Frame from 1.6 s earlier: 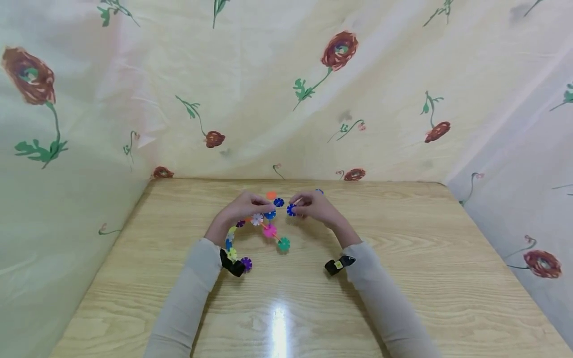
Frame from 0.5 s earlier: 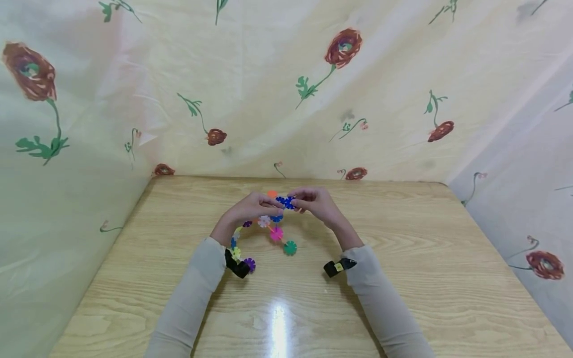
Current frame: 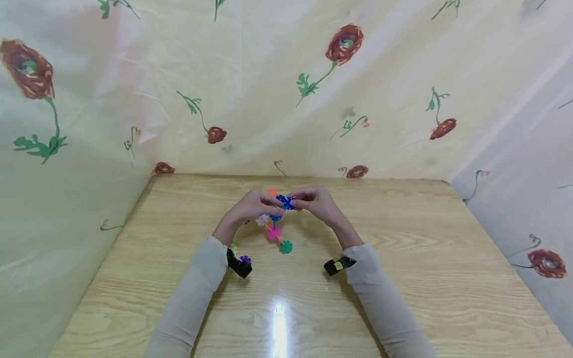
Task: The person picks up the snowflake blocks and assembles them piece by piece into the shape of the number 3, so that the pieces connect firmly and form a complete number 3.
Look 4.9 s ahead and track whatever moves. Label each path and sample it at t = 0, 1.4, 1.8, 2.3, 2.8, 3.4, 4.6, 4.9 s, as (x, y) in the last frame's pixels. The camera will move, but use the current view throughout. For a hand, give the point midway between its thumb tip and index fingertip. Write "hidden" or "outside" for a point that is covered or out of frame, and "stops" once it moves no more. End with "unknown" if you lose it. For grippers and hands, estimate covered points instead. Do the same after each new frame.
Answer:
dark brown snowflake block: hidden (311, 195) (311, 203) (300, 196) (296, 193) stops
left hand: (293, 209) (291, 205) (291, 205) (291, 203) (291, 200) (290, 199) stops
right hand: (298, 199) (320, 196) (321, 203) (309, 193) (306, 193) (306, 192) (302, 194) (300, 194)

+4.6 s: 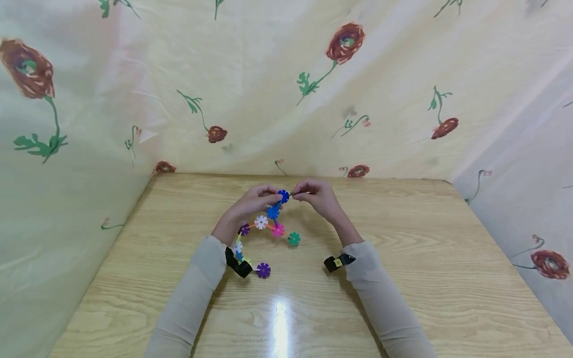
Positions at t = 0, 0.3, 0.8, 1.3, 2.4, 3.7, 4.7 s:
multicolored snowflake block assembly: (261, 223) (260, 220) (255, 218) (250, 220) (254, 220) stops
dark blue snowflake block: (283, 197) (282, 196) (274, 194) (268, 193) (272, 193) stops
dark brown snowflake block: (295, 195) (294, 195) (285, 191) (278, 189) stops
dark blue snowflake block: hidden hidden (282, 199) (280, 199) (295, 190) (292, 191) (289, 192)
left hand: (291, 196) (289, 195) (283, 191) (278, 190) (288, 191) (290, 191) (293, 192)
right hand: (302, 194) (301, 193) (298, 189) (290, 199) (306, 189) (303, 188) (323, 183)

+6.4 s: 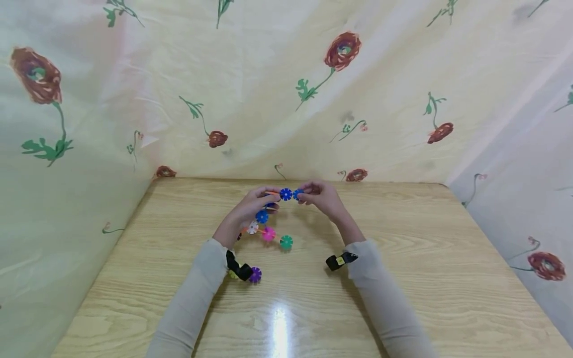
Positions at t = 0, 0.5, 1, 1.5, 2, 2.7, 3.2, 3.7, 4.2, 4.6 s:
dark blue snowflake block: (269, 205) (269, 204) (270, 204) (269, 205) (268, 205) (257, 201) stops
dark blue snowflake block: (286, 194) (284, 192) (284, 192) (283, 193) (281, 192) (269, 188) stops
light blue snowflake block: (298, 195) (296, 192) (295, 193) (294, 194) (291, 193) (279, 190) stops
orange snowflake block: hidden hidden hidden hidden hidden (272, 196) (277, 199) (291, 199) (293, 190) (291, 192)
left hand: (289, 194) (288, 192) (290, 193) (289, 194) (290, 189) (277, 184) (278, 186) stops
right hand: (307, 193) (303, 195) (303, 195) (302, 194) (299, 194) (287, 198) (286, 202) (299, 199) (303, 188) (302, 190)

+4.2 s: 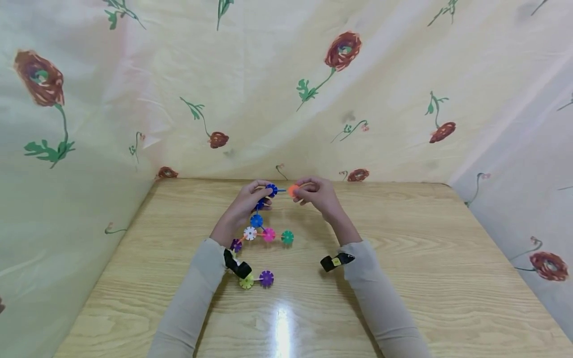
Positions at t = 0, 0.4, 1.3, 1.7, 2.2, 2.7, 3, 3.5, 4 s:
multicolored snowflake block assembly: (250, 234) (250, 234) (250, 236) (250, 236) (250, 237) (249, 236) (253, 232) (272, 218) (286, 224)
dark blue snowflake block: (261, 204) (261, 204) (261, 206) (261, 207) (261, 207) (260, 206) (262, 203) (288, 195) (305, 208)
dark brown snowflake block: hidden hidden hidden hidden hidden hidden hidden (295, 191) (313, 204)
dark blue snowflake block: (271, 190) (272, 191) (274, 193) (274, 194) (272, 193) (272, 192) (276, 191) (303, 187) (321, 203)
light blue snowflake block: (281, 190) (282, 191) (283, 194) (283, 195) (281, 194) (281, 194) (285, 192) (311, 190) (328, 206)
orange snowflake block: (294, 191) (292, 193) (291, 193) (290, 196) (290, 195) (288, 194) (292, 193) (318, 193) (335, 210)
left hand: (282, 188) (282, 188) (283, 191) (283, 191) (283, 191) (282, 190) (280, 191) (262, 218) (270, 238)
right hand: (304, 188) (303, 190) (301, 191) (301, 193) (301, 191) (297, 189) (301, 188) (327, 188) (344, 205)

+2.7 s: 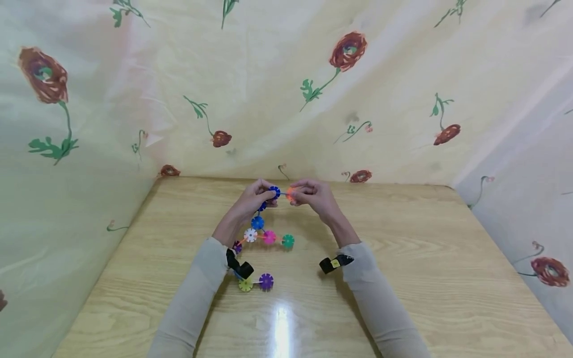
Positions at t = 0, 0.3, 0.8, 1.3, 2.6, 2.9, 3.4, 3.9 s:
multicolored snowflake block assembly: (251, 236) (255, 232) (274, 218) (288, 224) (302, 215) (304, 215) (318, 220) (317, 219)
dark blue snowflake block: (262, 206) (265, 204) (290, 196) (307, 209) (329, 219) (331, 223) (335, 241) (332, 242)
dark brown snowflake block: hidden hidden (297, 192) (315, 205) (336, 225) (337, 229) (335, 249) (331, 251)
dark blue snowflake block: (275, 192) (278, 191) (305, 188) (324, 204) (343, 231) (342, 236) (335, 258) (329, 259)
light blue snowflake block: (284, 194) (288, 193) (314, 191) (330, 207) (344, 239) (341, 243) (327, 262) (321, 262)
orange snowflake block: (291, 195) (295, 194) (320, 193) (336, 210) (344, 246) (340, 252) (319, 267) (313, 266)
left hand: (284, 190) (283, 192) (263, 218) (272, 238) (269, 215) (275, 223) (293, 208) (291, 203)
right hand: (300, 190) (304, 189) (330, 189) (346, 206) (357, 229) (354, 236) (348, 262) (350, 247)

